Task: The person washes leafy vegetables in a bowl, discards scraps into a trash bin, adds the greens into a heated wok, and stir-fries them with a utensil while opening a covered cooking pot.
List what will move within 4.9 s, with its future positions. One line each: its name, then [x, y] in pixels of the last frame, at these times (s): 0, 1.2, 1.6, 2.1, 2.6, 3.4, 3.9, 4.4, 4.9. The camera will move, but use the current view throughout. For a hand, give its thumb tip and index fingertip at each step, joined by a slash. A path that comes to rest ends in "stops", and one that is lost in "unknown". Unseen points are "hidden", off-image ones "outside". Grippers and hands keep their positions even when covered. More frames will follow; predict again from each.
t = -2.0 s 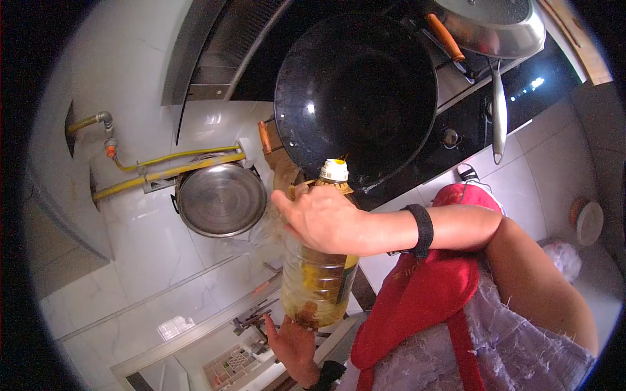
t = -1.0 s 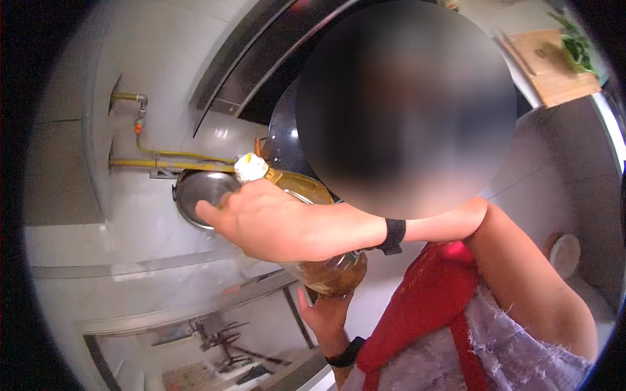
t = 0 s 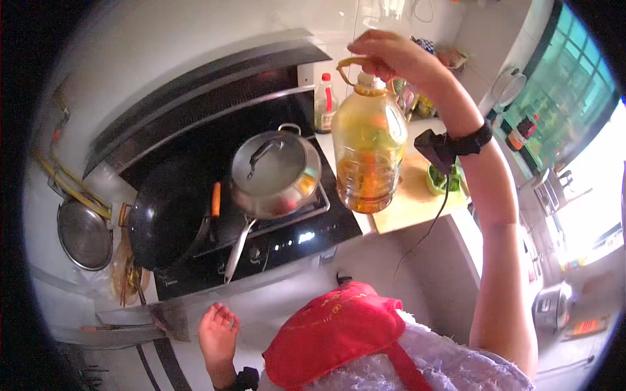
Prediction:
large plastic cooking oil bottle: [369, 145] [360, 108] stops
left hand: [210, 308]/[217, 307] [244, 269]/[251, 268] [242, 263]/[251, 263] [239, 276]/[247, 273] [245, 263]/[250, 262] [259, 295]/[267, 292] [359, 256]/[367, 269] [467, 233]/[461, 227] [439, 190]/[436, 199]
right hand: [351, 50]/[352, 56] [392, 187]/[392, 180] [396, 99]/[398, 92] [367, 66]/[365, 64] [363, 67]/[369, 67] [408, 86]/[409, 85] [502, 218]/[503, 229] [525, 263]/[522, 271] [523, 246]/[518, 252]

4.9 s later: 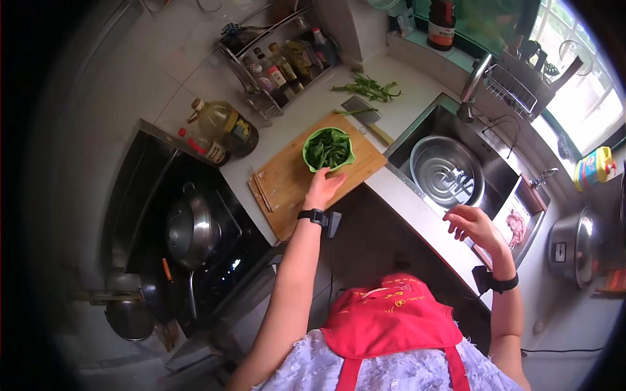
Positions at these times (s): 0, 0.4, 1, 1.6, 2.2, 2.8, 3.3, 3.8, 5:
green plastic bowl: [328, 151] [342, 158] [431, 131] [472, 132] [479, 148] [365, 184] [202, 363] [188, 374] [143, 353]
bunch of green leafy vegetables: [328, 150] [342, 156] [423, 131] [474, 150] [483, 167] [351, 189] [201, 368] [188, 378] [143, 354]
long metal spatula: hidden hidden hidden hidden hidden hidden [164, 339] [164, 339] [142, 322]
left hand: [327, 167]/[337, 173] [340, 176]/[346, 169] [430, 159]/[406, 114] [465, 162]/[480, 112] [467, 173]/[485, 130] [363, 213]/[371, 206] [221, 374]/[213, 360] [201, 386]/[198, 376] [150, 363]/[150, 355]
right hand: [450, 216]/[447, 224] [403, 197]/[409, 170] [417, 137]/[428, 115] [477, 144]/[472, 127] [486, 159]/[480, 143] [347, 206]/[356, 168] [213, 375]/[191, 361] [179, 378]/[168, 372] [146, 339]/[146, 331]

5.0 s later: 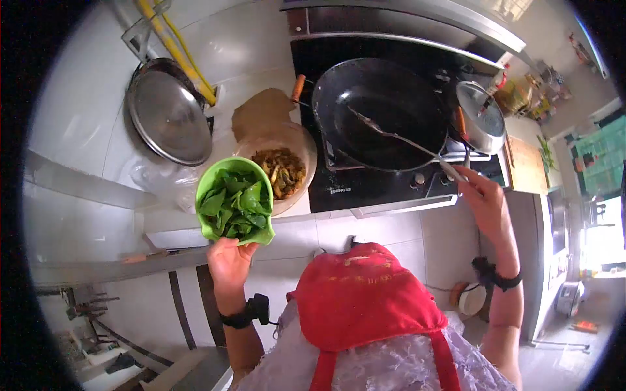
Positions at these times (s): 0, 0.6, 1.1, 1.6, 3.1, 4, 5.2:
green plastic bowl: [235, 200] [248, 201] [248, 201] [258, 201] [258, 185] [214, 223] [220, 222]
bunch of green leafy vegetables: [235, 203] [247, 203] [247, 204] [258, 204] [258, 189] [214, 226] [220, 224]
long metal spatula: [406, 141] [393, 140] [435, 158] [443, 152] [413, 136] [350, 142] [281, 197]
left hand: [231, 239]/[237, 214] [245, 241]/[245, 213] [246, 242]/[248, 211] [254, 244]/[258, 215] [252, 233]/[255, 201] [214, 265]/[212, 231] [219, 262]/[220, 231]
right hand: [464, 185]/[461, 171] [412, 155]/[411, 146] [448, 162]/[447, 157] [461, 156]/[456, 149] [419, 173]/[414, 159] [348, 186]/[343, 176] [337, 237]/[323, 211]

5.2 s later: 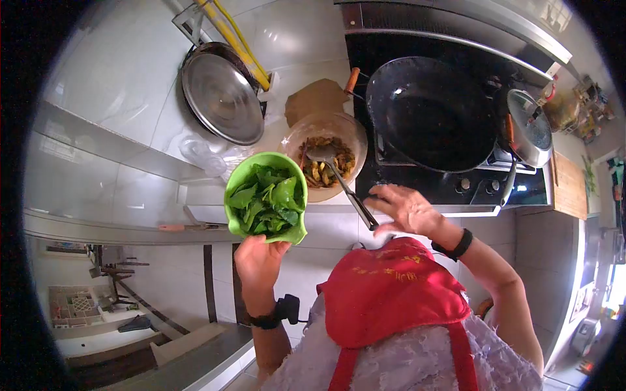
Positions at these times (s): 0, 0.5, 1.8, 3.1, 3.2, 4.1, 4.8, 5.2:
green plastic bowl: [266, 198] [256, 208] [405, 179] [354, 180] [352, 180] [305, 187] [198, 256] [194, 202]
bunch of green leafy vegetables: [266, 200] [257, 210] [386, 180] [347, 177] [344, 176] [426, 129] stops
long metal spatula: [342, 184] [342, 184] [342, 184] [342, 184] [342, 184] hidden [298, 175] [291, 165]
translucent bowl of cooked food: [326, 156] [313, 156] [292, 153] stops
left hand: [259, 236]/[264, 208] [252, 244]/[257, 218] [388, 205]/[389, 179] [337, 213]/[345, 187] [334, 214]/[341, 188] [285, 221]/[300, 200] [198, 285]/[204, 264] [187, 233]/[195, 215]
right hand: [379, 229]/[369, 201] [333, 164]/[334, 158] [392, 202]/[385, 163] [368, 189]/[359, 154] [366, 188]/[358, 153] [457, 138]/[457, 122] [323, 196]/[325, 183] [348, 204]/[351, 187]

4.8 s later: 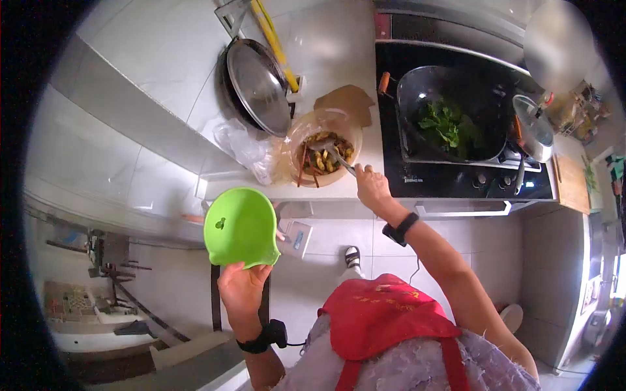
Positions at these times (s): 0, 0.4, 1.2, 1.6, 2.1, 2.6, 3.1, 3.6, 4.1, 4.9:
green plastic bowl: [241, 229] [238, 174] [252, 169] [257, 176] [262, 169] [285, 169] [302, 188] [323, 167] [329, 153] [321, 162]
bunch of green leafy vegetables: [448, 127] [448, 127] [447, 124] [436, 106] [450, 129] [441, 112] [445, 105] [450, 125] stops
long metal spatula: [340, 160] [351, 130] [470, 133] [464, 115] [497, 130] [491, 117] [487, 114] [486, 113] [485, 112] [479, 124]
left hand: [237, 261]/[244, 239] [228, 205]/[238, 188] [240, 201]/[249, 181] [249, 213]/[256, 188] [254, 208]/[260, 182] [281, 211]/[282, 185] [301, 233]/[298, 204] [317, 209]/[321, 185] [321, 193]/[327, 172] [316, 198]/[321, 177]
right hand: [361, 184]/[362, 172] [401, 174]/[403, 160] [487, 144]/[485, 139] [470, 123]/[468, 118] [507, 139]/[504, 136] [505, 130]/[500, 125] [486, 122]/[483, 116] [488, 131]/[489, 131] [485, 122]/[483, 119] [483, 127]/[481, 125]

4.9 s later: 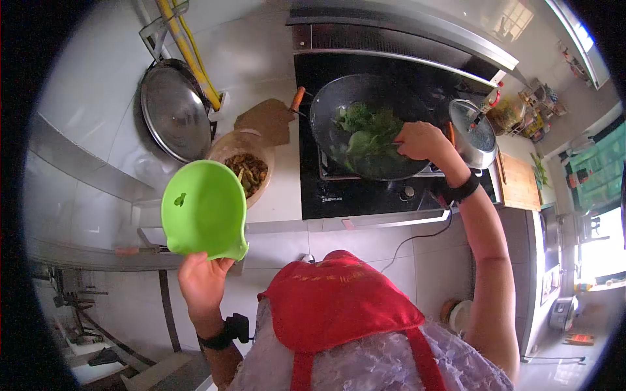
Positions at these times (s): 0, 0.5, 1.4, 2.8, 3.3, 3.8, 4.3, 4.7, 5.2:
green plastic bowl: [204, 210] [214, 202] [227, 193] [225, 184] [252, 189] [238, 185] [243, 182] [244, 182] [246, 187]
bunch of green leafy vegetables: [368, 135] [363, 132] [365, 139] [360, 118] [348, 118] [375, 130] [375, 130] [363, 125] [367, 130]
long metal spatula: [391, 144] [371, 132] [385, 130] [414, 127] [378, 124] [418, 145] [440, 147] [395, 112] [397, 133]
left hand: [200, 250]/[208, 224] [207, 247]/[214, 220] [214, 238]/[226, 212] [214, 219]/[223, 198] [243, 229]/[248, 205] [231, 225]/[235, 201] [234, 219]/[240, 196] [234, 221]/[240, 198] [236, 228]/[242, 202]
right hand: [403, 143]/[401, 139] [388, 138]/[388, 133] [398, 136]/[401, 135] [438, 136]/[431, 127] [401, 134]/[392, 124] [437, 151]/[429, 143] [454, 151]/[444, 146] [406, 120]/[400, 111] [411, 139]/[404, 133]

